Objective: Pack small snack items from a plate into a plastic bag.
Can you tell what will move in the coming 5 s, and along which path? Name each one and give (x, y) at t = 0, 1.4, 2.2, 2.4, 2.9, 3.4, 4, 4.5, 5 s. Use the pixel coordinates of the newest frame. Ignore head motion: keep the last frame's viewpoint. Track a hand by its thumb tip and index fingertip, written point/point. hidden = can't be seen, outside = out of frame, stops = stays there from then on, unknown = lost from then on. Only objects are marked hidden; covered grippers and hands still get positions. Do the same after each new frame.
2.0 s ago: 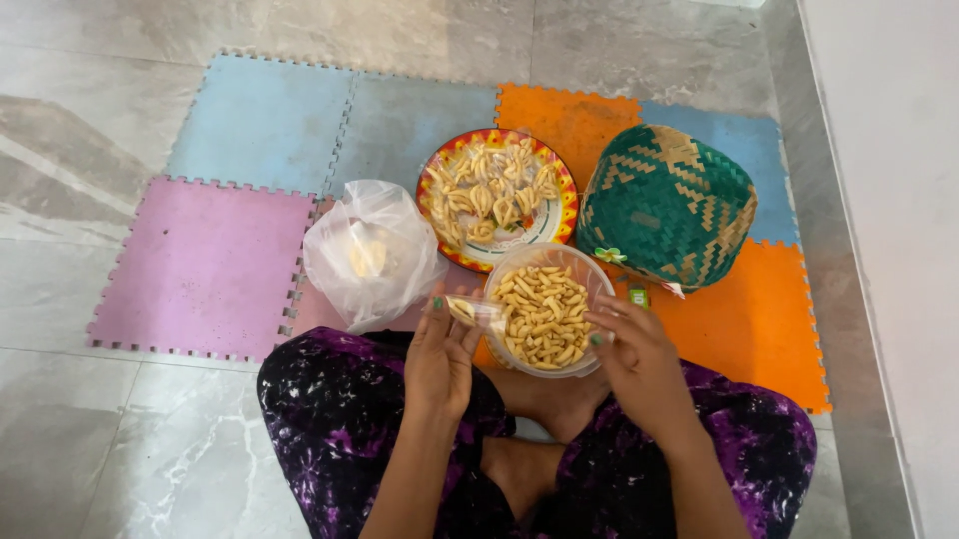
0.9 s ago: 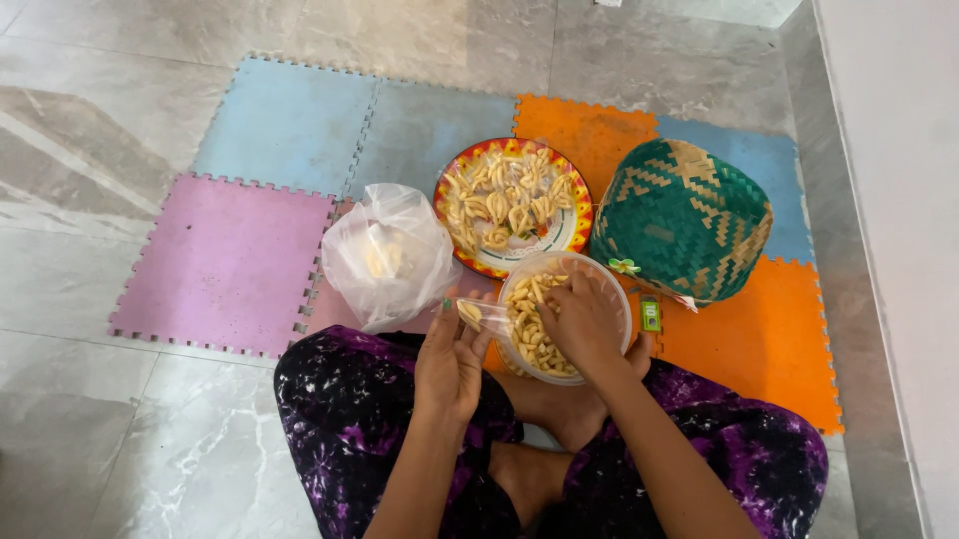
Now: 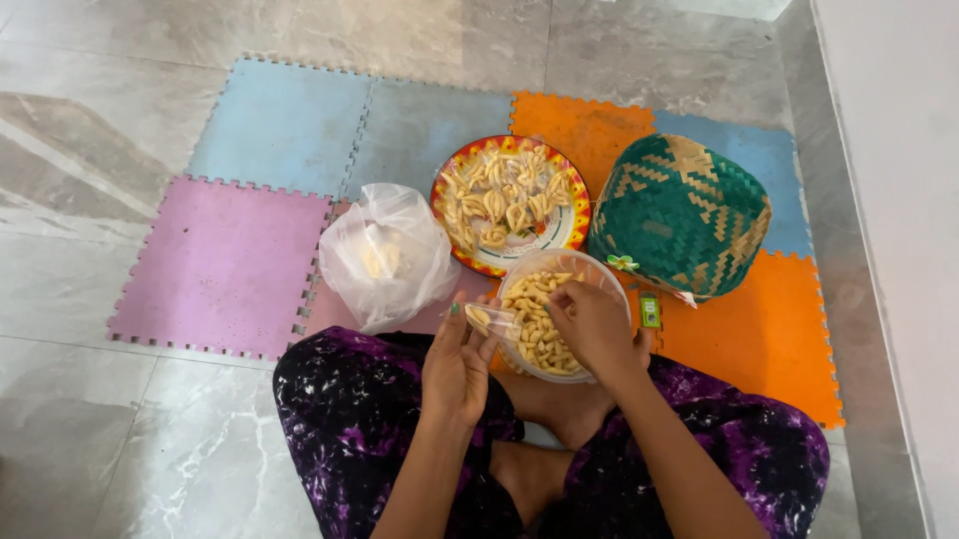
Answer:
small clear plastic snack bag: (490, 320) (546, 329) (561, 332) (567, 339) stops
left hand: (456, 309)/(462, 294) (517, 314)/(514, 296) (537, 325)/(533, 294) (543, 329)/(541, 298) (547, 330)/(545, 303) (543, 329)/(543, 302) stops
right hand: (545, 302)/(552, 304) (605, 346)/(593, 340) (599, 348)/(599, 340) (594, 350)/(597, 340) (587, 358)/(584, 346) (589, 358)/(586, 351) (572, 377)/(566, 346) (573, 369)/(565, 343) (569, 371)/(556, 353)

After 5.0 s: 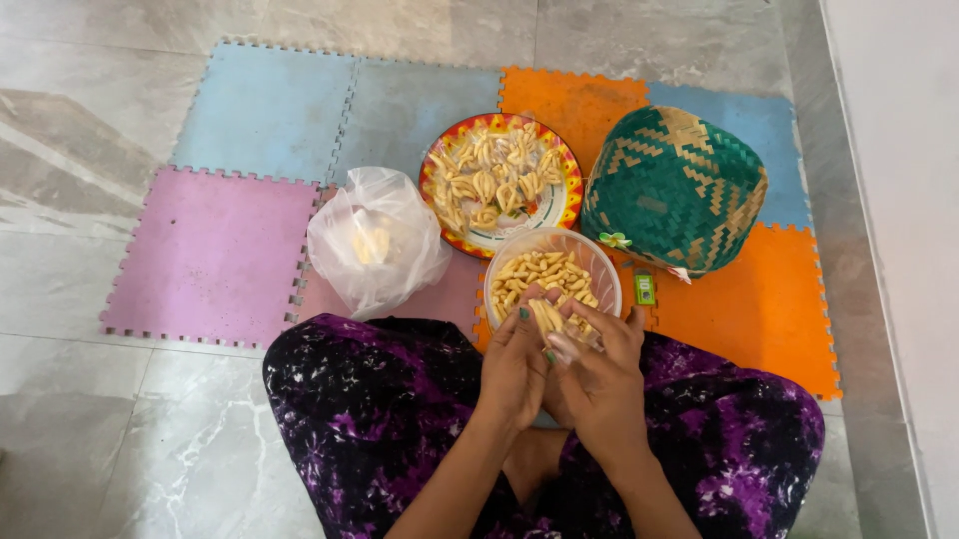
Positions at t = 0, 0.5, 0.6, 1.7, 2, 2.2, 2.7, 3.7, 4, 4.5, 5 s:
small clear plastic snack bag: (559, 325) (567, 322) (568, 323) (499, 298) (479, 293) (479, 294) (491, 299) (515, 303) (523, 306) (530, 312) (527, 313)
left hand: (529, 310)/(539, 288) (530, 311)/(536, 285) (530, 311)/(537, 284) (456, 288)/(466, 265) (435, 284)/(447, 262) (436, 285)/(448, 262) (451, 290)/(461, 270) (467, 291)/(477, 270) (482, 295)/(493, 271) (496, 300)/(505, 272) (493, 299)/(505, 270)
right hand: (560, 354)/(547, 336) (568, 351)/(557, 338) (568, 350)/(555, 332) (644, 307)/(638, 290) (585, 309)/(579, 284) (566, 308)/(554, 291) (558, 303)/(557, 298) (565, 318)/(562, 311) (551, 322)/(548, 318) (544, 329)/(541, 321) (562, 350)/(526, 320)

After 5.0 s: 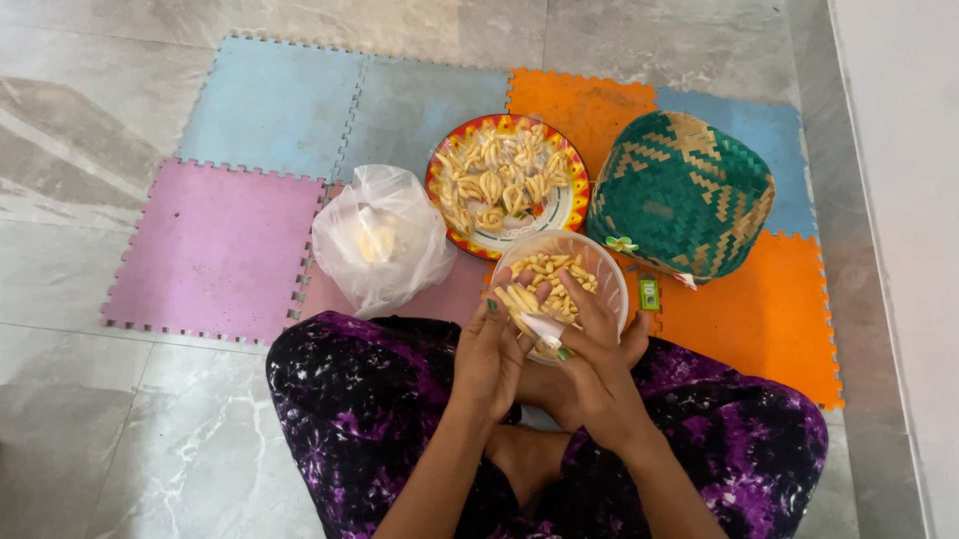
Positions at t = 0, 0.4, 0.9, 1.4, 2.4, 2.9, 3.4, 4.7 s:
small clear plastic snack bag: (530, 313) (537, 313) (546, 318) (535, 311) (482, 295) (487, 295) (516, 299) (547, 299)
left hand: (497, 298)/(509, 269) (503, 300)/(513, 271) (521, 304)/(540, 295) (508, 303)/(515, 277) (451, 285)/(463, 265) (455, 286)/(465, 264) (483, 288)/(493, 268) (523, 292)/(529, 273)
right hand: (566, 350)/(530, 320) (534, 364)/(527, 320) (523, 360)/(537, 305) (537, 368)/(526, 326) (568, 323)/(561, 312) (560, 319)/(554, 316) (582, 318)/(570, 310) (600, 324)/(600, 313)

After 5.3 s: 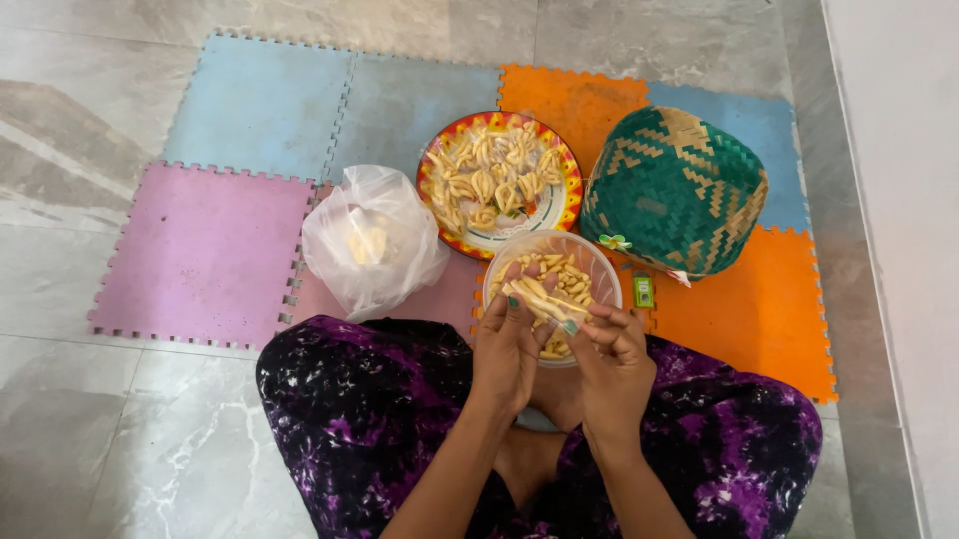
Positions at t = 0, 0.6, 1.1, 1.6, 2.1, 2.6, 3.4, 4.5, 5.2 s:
small clear plastic snack bag: (542, 302) (543, 307) (547, 307) (542, 307) (506, 298) (481, 293) (507, 302) (517, 302) (541, 311)
yellow snack stick: hidden hidden hidden hidden hidden hidden hidden (603, 311) (584, 337)
left hand: (522, 297)/(529, 286) (517, 295)/(525, 271) (524, 296)/(534, 276) (522, 296)/(530, 273) (482, 288)/(485, 265) (451, 286)/(462, 264) (475, 293)/(488, 272) (487, 291)/(498, 269) (517, 301)/(520, 279)
right hand: (575, 329)/(578, 334) (562, 332)/(547, 317) (555, 354)/(534, 327) (552, 359)/(535, 354) (672, 334)/(661, 284) (666, 291)/(648, 275) (575, 256)/(561, 248) (623, 321)/(615, 309) (608, 351)/(597, 335)

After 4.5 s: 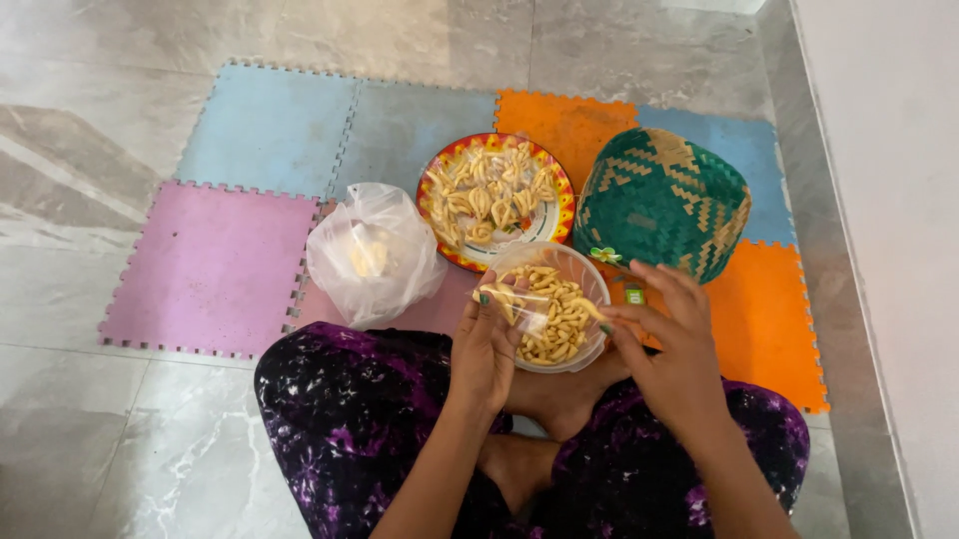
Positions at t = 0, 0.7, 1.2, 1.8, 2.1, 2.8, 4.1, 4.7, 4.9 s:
small clear plastic snack bag: (512, 305) (535, 314) (541, 311) (545, 310) (551, 308) (553, 312) (526, 309) (505, 302) (504, 302)
yellow snack stick: (592, 310) (574, 333) (555, 325) (559, 324) (557, 320) hidden hidden hidden hidden
left hand: (484, 294)/(494, 275) (512, 304)/(515, 284) (521, 302)/(536, 285) (529, 303)/(539, 290) (527, 303)/(541, 286) (527, 303)/(529, 287) (502, 296)/(506, 279) (479, 293)/(480, 273) (474, 291)/(480, 272)
right hand: (611, 320)/(603, 308) (596, 346)/(586, 332) (574, 336)/(568, 324) (584, 333)/(575, 324) (575, 333)/(576, 338) (565, 357)/(553, 330) (666, 326)/(670, 298) (676, 325)/(679, 301) (635, 323)/(633, 304)

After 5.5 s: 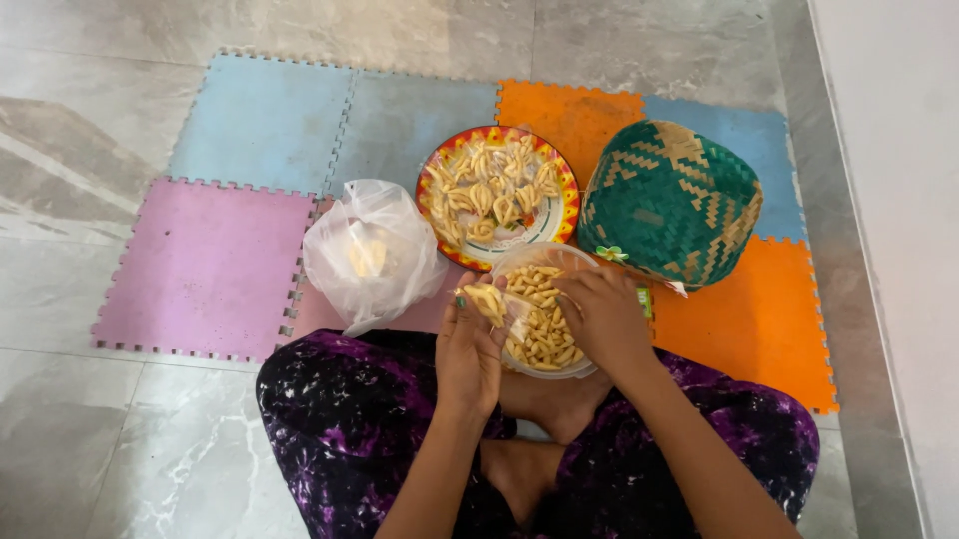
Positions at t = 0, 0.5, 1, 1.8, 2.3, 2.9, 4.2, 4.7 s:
small clear plastic snack bag: (494, 305) (494, 307) (502, 312) (502, 308) (513, 305) (532, 310) (543, 297) (550, 295)
yellow snack stick: hidden hidden hidden hidden (569, 330) (571, 332) (555, 304) hidden
left hand: (460, 298)/(470, 277) (461, 296)/(471, 278) (467, 300)/(478, 280) (468, 295)/(478, 276) (480, 293)/(485, 272) (504, 300)/(502, 281) (514, 292)/(512, 268) (522, 287)/(520, 264)
right hand: (558, 298)/(553, 287) (528, 287)/(530, 277) (526, 284)/(538, 282) (567, 313)/(562, 298) (593, 345)/(578, 329) (591, 346)/(584, 328) (574, 332)/(566, 310) (561, 347)/(560, 307)

